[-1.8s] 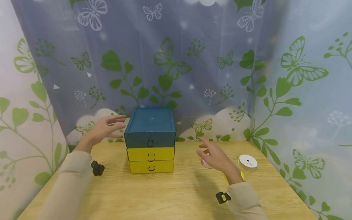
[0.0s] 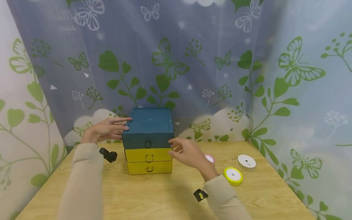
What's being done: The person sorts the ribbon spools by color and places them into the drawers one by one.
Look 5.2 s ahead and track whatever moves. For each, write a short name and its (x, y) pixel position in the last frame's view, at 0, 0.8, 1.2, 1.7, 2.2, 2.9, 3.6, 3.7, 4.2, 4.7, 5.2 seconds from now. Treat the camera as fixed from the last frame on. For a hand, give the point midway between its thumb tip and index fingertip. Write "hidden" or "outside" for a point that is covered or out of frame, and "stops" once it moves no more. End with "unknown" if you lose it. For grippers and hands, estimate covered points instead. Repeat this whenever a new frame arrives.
blue drawer with black loop handle: (148, 141) (148, 141) (148, 141) (148, 141) (147, 143) (146, 147) (146, 150) (146, 151) (146, 154) stops
right hand: (168, 146) (150, 145) (147, 144) (149, 144) (150, 148) (151, 156) (151, 161) (151, 163) (151, 168) (151, 172) (152, 174)

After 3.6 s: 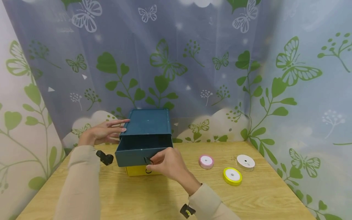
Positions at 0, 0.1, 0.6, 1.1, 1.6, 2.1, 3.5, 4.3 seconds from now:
right hand: (150, 163) (150, 164) (150, 169) (150, 173) (150, 175) (150, 177) (198, 170) (219, 169)

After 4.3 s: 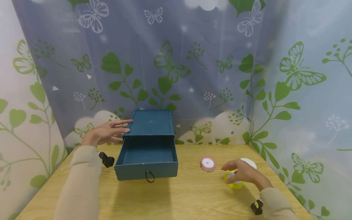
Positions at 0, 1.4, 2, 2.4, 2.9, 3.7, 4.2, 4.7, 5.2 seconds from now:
yellow ribbon spool: (234, 180) (232, 178) (223, 172) (215, 170) (211, 164) (198, 149) (192, 144) (190, 141) (181, 136)
right hand: (221, 172) (227, 175) (217, 170) (210, 168) (205, 163) (193, 148) (187, 145) (185, 141) (177, 137)

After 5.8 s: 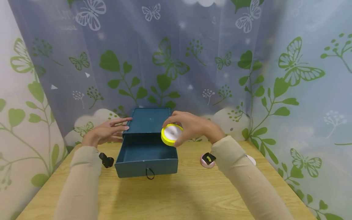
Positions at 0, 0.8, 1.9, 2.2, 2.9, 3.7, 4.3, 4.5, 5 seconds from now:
yellow ribbon spool: (172, 134) (161, 137) (149, 140) (146, 141) (141, 145) (140, 154) stops
right hand: (169, 136) (159, 139) (147, 142) (143, 143) (139, 145) (139, 142) (146, 141) (148, 143) (153, 147)

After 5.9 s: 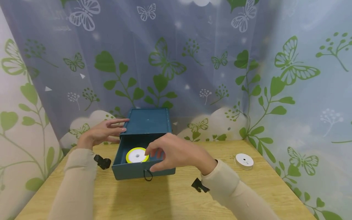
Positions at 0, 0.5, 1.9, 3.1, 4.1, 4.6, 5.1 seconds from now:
blue drawer with black loop handle: (145, 159) (145, 159) (145, 159) (145, 158) (145, 152) (145, 150) (145, 148)
right hand: (150, 161) (154, 170) (151, 176) (152, 173) (152, 161) (152, 157) (152, 154)

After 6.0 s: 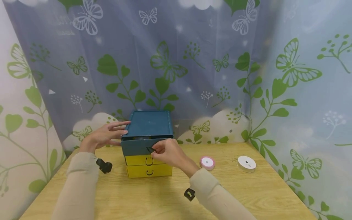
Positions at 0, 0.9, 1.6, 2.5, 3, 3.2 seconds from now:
right hand: (153, 150) (153, 147) (153, 147) (152, 157) (152, 161) (151, 161)

